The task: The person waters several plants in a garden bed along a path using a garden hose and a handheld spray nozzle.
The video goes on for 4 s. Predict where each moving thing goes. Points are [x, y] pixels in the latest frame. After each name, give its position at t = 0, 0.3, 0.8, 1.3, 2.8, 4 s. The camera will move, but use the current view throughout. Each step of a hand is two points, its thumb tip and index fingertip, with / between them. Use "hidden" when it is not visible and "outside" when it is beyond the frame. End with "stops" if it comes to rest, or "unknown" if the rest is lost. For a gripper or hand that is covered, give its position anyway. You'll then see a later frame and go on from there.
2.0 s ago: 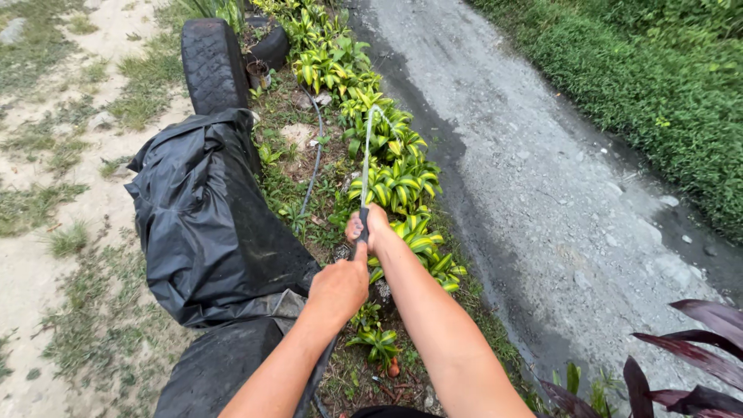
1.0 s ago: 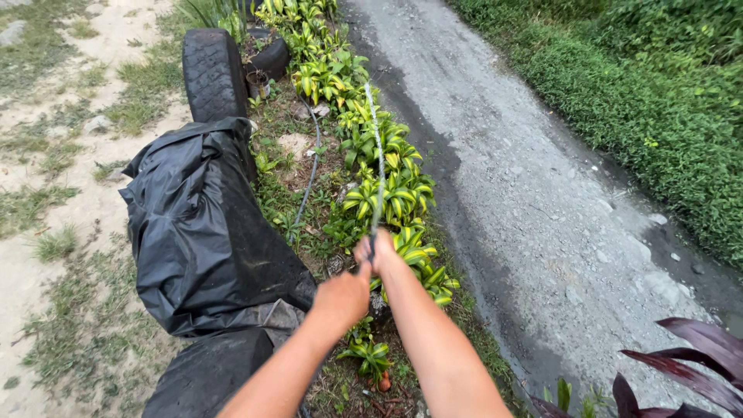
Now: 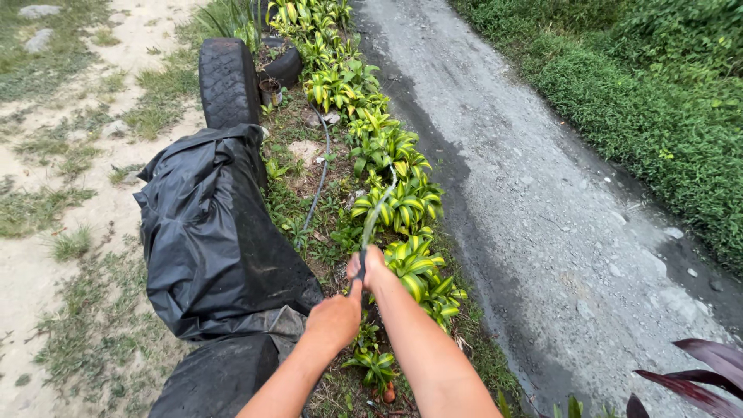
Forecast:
black garden hose with nozzle: [361, 266] [351, 253] [344, 247] [353, 262] [377, 253] [382, 275]
left hand: [346, 309]/[353, 279] [341, 296]/[344, 271] [336, 298]/[338, 269] [343, 305]/[348, 281] [365, 299]/[372, 276] [366, 314]/[375, 293]
right hand: [363, 244]/[361, 256] [351, 230]/[352, 243] [343, 230]/[345, 239] [354, 244]/[354, 255] [380, 237]/[380, 247] [386, 253]/[382, 267]

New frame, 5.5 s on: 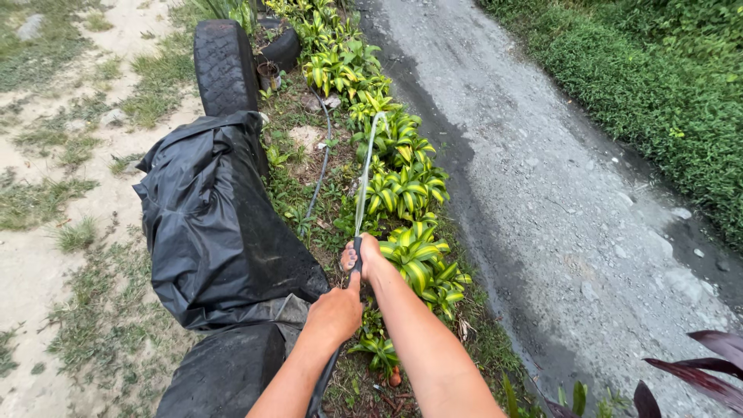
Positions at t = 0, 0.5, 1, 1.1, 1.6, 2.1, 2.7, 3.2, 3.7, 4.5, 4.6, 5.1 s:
black garden hose with nozzle: [356, 255] [349, 263] [349, 266] [349, 266] [351, 268] [371, 303] [379, 292] [373, 241] [382, 267] [376, 260] [371, 251] [359, 294]
left hand: [355, 304]/[351, 273] [343, 307]/[343, 278] [340, 309]/[342, 283] [340, 308]/[343, 283] [340, 309]/[344, 286] [359, 329]/[364, 314] [363, 325]/[371, 305] [365, 290]/[364, 263] [367, 307]/[375, 286] [366, 306]/[367, 277] [365, 303]/[363, 272] [344, 332]/[350, 311]
right hand: [355, 238]/[354, 245] [347, 245]/[347, 252] [348, 251]/[347, 256] [348, 250]/[347, 255] [350, 250]/[349, 257] [373, 275]/[372, 290] [380, 272]/[379, 283] [373, 222]/[372, 234] [386, 246]/[384, 260] [380, 239]/[375, 251] [373, 235]/[370, 244] [359, 276]/[359, 284]

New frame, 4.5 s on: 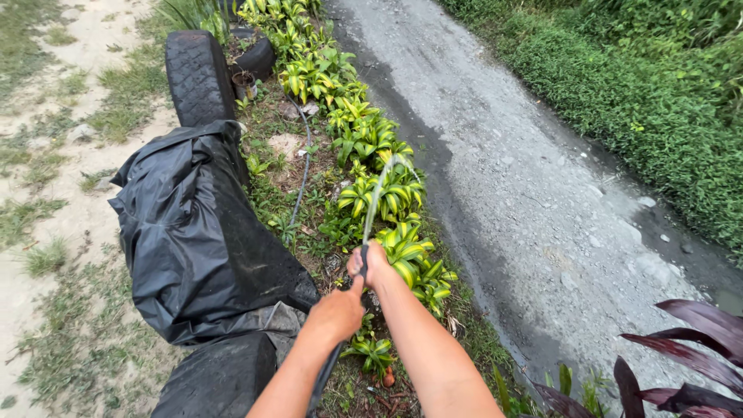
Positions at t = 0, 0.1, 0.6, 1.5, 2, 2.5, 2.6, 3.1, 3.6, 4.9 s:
black garden hose with nozzle: [363, 262] [359, 254] [348, 298] [354, 291] [332, 304] [361, 299] [354, 299] [338, 305] [357, 294] [361, 319]
left hand: [356, 309]/[356, 280] [356, 306]/[352, 275] [335, 337]/[341, 315] [338, 330]/[346, 305] [321, 342]/[324, 325] [344, 337]/[353, 311] [339, 339]/[347, 312] [325, 345]/[332, 321] [343, 332]/[349, 308] [348, 345]/[358, 326]
right hand: [366, 242]/[362, 254] [359, 238]/[357, 247] [347, 280]/[347, 288] [356, 275]/[354, 282] [333, 288]/[333, 295] [361, 282]/[360, 290] [355, 284]/[354, 291] [339, 289]/[339, 296] [356, 280]/[355, 286] [366, 303]/[362, 313]

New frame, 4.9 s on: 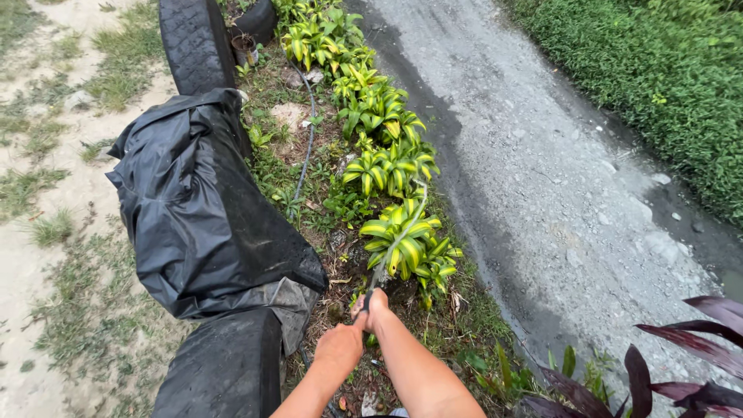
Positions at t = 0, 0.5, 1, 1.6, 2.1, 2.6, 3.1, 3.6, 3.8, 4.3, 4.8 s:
black garden hose with nozzle: [366, 304] [369, 305] [372, 306] [389, 323] [401, 317] [414, 317] [389, 300] [370, 298] [362, 293] [354, 278] [366, 260]
left hand: [352, 332]/[362, 312] [363, 330]/[367, 321] [366, 333]/[371, 326] [381, 348]/[386, 340] [396, 347]/[398, 338] [405, 341]/[411, 333] [383, 330]/[388, 316] [360, 331]/[370, 314] [353, 323]/[364, 304] [346, 309]/[356, 286] [354, 301]/[366, 271]
right hand: [370, 286]/[366, 297] [375, 292]/[369, 302] [375, 295]/[372, 306] [390, 310]/[386, 318] [406, 306]/[398, 315] [421, 307]/[413, 314] [391, 289]/[388, 301] [375, 284]/[369, 299] [366, 277]/[363, 289] [359, 262]/[354, 272] [370, 244]/[366, 259]

